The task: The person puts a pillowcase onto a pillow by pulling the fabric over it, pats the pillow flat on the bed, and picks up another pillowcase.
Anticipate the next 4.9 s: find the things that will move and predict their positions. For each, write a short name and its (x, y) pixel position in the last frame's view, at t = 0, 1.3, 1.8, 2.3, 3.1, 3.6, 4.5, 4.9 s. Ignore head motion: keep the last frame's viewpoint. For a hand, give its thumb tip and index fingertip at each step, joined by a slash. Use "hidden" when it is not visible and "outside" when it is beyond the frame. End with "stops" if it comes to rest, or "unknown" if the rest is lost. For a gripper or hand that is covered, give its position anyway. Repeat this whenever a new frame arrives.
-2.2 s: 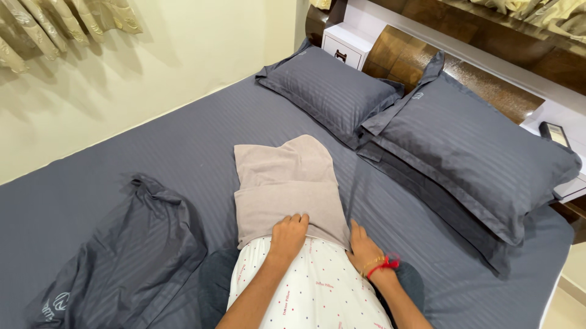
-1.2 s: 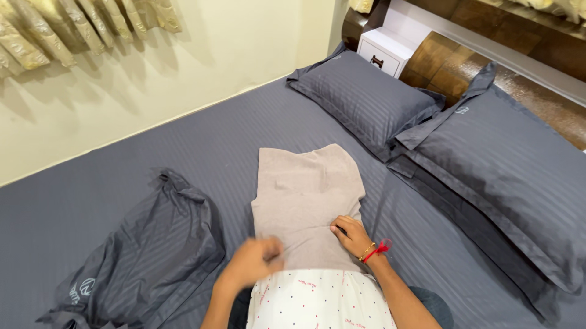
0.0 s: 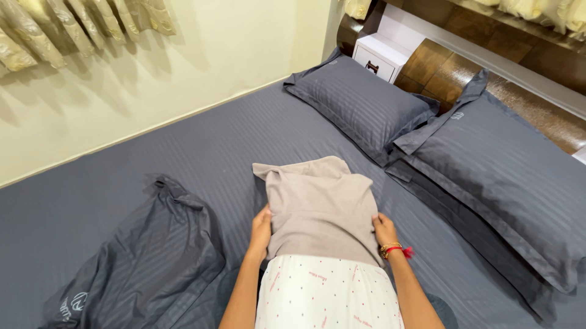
beige pillowcase: (320, 210) (318, 217) (317, 218) (315, 221) (318, 223) (319, 224) stops
white polka-dot pillow: (327, 294) (331, 303) stops
left hand: (268, 210)/(270, 202) (286, 235)/(276, 237) (293, 245)/(291, 246) (282, 230)/(279, 240) (265, 234)/(265, 241) (266, 239)/(268, 242) (299, 232)/(295, 232) (273, 225)/(269, 225)
right hand: (371, 213)/(369, 217) (381, 258)/(381, 263) (346, 237)/(350, 232) (354, 236)/(363, 244) (375, 248)/(374, 256) (376, 254)/(374, 258) (352, 232)/(353, 226) (359, 237)/(359, 235)

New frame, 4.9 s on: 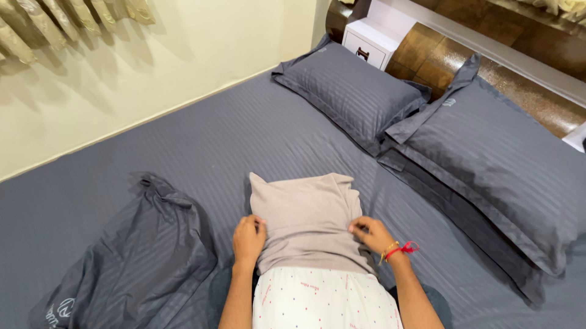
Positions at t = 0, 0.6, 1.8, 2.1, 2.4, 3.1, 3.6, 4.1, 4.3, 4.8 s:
left hand: (263, 222)/(260, 221) (253, 243)/(250, 250) (254, 230)/(250, 236) (255, 236)/(255, 239) (258, 232)/(256, 239) (260, 233)/(258, 242) (261, 246)/(256, 253) (266, 242)/(264, 236) (267, 244)/(266, 242) (255, 231)/(254, 234)
right hand: (350, 229)/(351, 228) (365, 233)/(366, 235) (361, 222)/(362, 220) (365, 240)/(361, 241) (361, 230)/(363, 230) (365, 245)/(364, 248) (368, 243)/(366, 243) (359, 232)/(362, 225) (355, 227)/(357, 227) (350, 229)/(353, 234)

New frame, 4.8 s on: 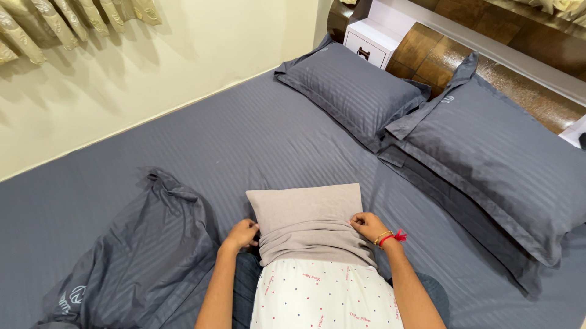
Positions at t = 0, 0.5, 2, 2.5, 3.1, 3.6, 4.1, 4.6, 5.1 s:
beige pillowcase: (311, 224) (312, 225) (311, 228) (310, 226) (312, 225) (303, 221) (298, 209) (326, 157) (310, 179)
white polka-dot pillow: (323, 295) (324, 295) (322, 300) (321, 298) (322, 298) (326, 297) (328, 284) (335, 256) (309, 255)
left hand: (257, 225)/(256, 228) (260, 230)/(263, 232) (279, 239)/(278, 238) (273, 230)/(270, 231) (275, 235)/(265, 238) (355, 225)/(336, 213) (348, 215)/(331, 205) (314, 166)/(310, 172) (282, 194)/(285, 196)
right hand: (350, 222)/(353, 227) (361, 224)/(363, 228) (366, 233)/(365, 235) (340, 224)/(341, 223) (351, 228)/(355, 232) (347, 218)/(355, 224) (363, 203)/(342, 204) (358, 192)/(341, 193) (359, 194)/(359, 201)

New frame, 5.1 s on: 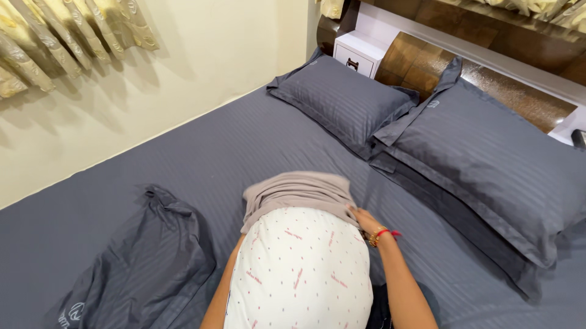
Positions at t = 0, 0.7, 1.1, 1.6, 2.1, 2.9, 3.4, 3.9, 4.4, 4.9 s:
beige pillowcase: (299, 192) (302, 205) (297, 206) (298, 209) (295, 213) (305, 216) (307, 228) (302, 211) (296, 218) (297, 221)
white polka-dot pillow: (300, 269) (321, 282) (317, 284) (309, 288) (307, 296) (319, 304) (322, 314) (316, 296) (311, 312) (300, 311)
left hand: (270, 208)/(273, 209) (270, 225)/(269, 215) (277, 223)/(276, 230) (276, 220)/(270, 219) (283, 240)/(284, 234) (266, 254)/(263, 237) (263, 273)/(260, 253) (263, 252)/(269, 234) (278, 253)/(280, 245) (261, 255)/(260, 245)
right hand: (348, 204)/(350, 211) (336, 231)/(337, 221) (320, 212)/(322, 210) (305, 221)/(307, 224) (308, 242)/(307, 225) (365, 245)/(368, 236) (373, 266)/(377, 250) (354, 242)/(354, 227) (306, 259)/(302, 238) (317, 263)/(305, 256)

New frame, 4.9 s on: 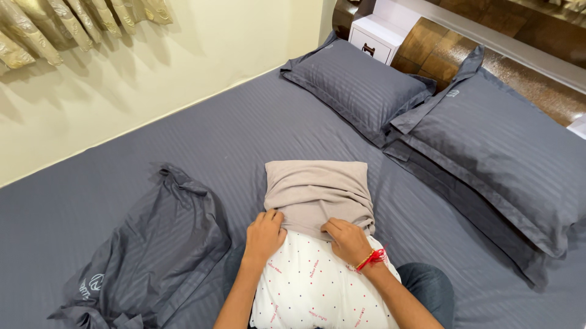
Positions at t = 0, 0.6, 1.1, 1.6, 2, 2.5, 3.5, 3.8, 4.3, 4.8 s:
beige pillowcase: (319, 196) (318, 202) (321, 198) (319, 196) (321, 193) (321, 194) (310, 196) (309, 198) (303, 198) (315, 181)
white polka-dot pillow: (319, 281) (320, 286) (320, 283) (321, 280) (325, 277) (328, 279) (327, 280) (328, 281) (321, 277) (323, 244)
left hand: (281, 228)/(280, 218) (279, 244)/(283, 228) (283, 223)/(283, 222) (282, 224)/(284, 222) (290, 203)/(282, 202) (299, 202)/(294, 203) (277, 188)/(272, 184) (276, 191)/(260, 194) (359, 314)/(377, 247) (341, 244)/(342, 209)
right hand: (336, 238)/(325, 231) (340, 248)/(329, 239) (316, 222)/(318, 220) (322, 220)/(324, 221) (290, 240)/(286, 237) (274, 237)/(274, 235) (363, 230)/(362, 216) (367, 237)/(372, 227) (360, 227)/(361, 223) (370, 221)/(368, 219)

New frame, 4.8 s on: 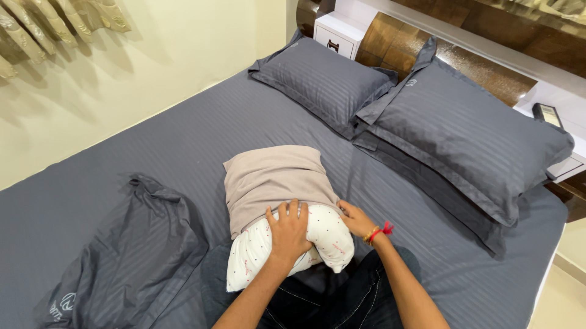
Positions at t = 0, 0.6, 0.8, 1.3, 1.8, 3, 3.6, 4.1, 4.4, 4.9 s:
beige pillowcase: (278, 181) (280, 178) (282, 185) (284, 195) (279, 206) (285, 209) (284, 211) (282, 210) (284, 197) (280, 192)
white polka-dot pillow: (291, 241) (284, 235) (295, 252) (304, 268) (301, 283) (305, 284) (308, 283) (306, 284) (303, 272) (300, 269)
left hand: (307, 239)/(304, 205) (295, 220)/(294, 193) (322, 255)/(309, 225) (245, 238)/(246, 223) (248, 267)/(254, 249) (237, 210)/(234, 217) (235, 230)/(230, 237) (241, 215)/(236, 219) (245, 199)/(238, 191) (253, 192)/(255, 197)
right hand: (337, 214)/(335, 212) (333, 222)/(337, 209) (347, 223)/(345, 213) (351, 239)/(349, 230) (301, 207)/(304, 203) (326, 196)/(332, 202) (330, 202)/(334, 205) (331, 202)/(327, 202) (330, 187)/(329, 184) (251, 247)/(243, 239)

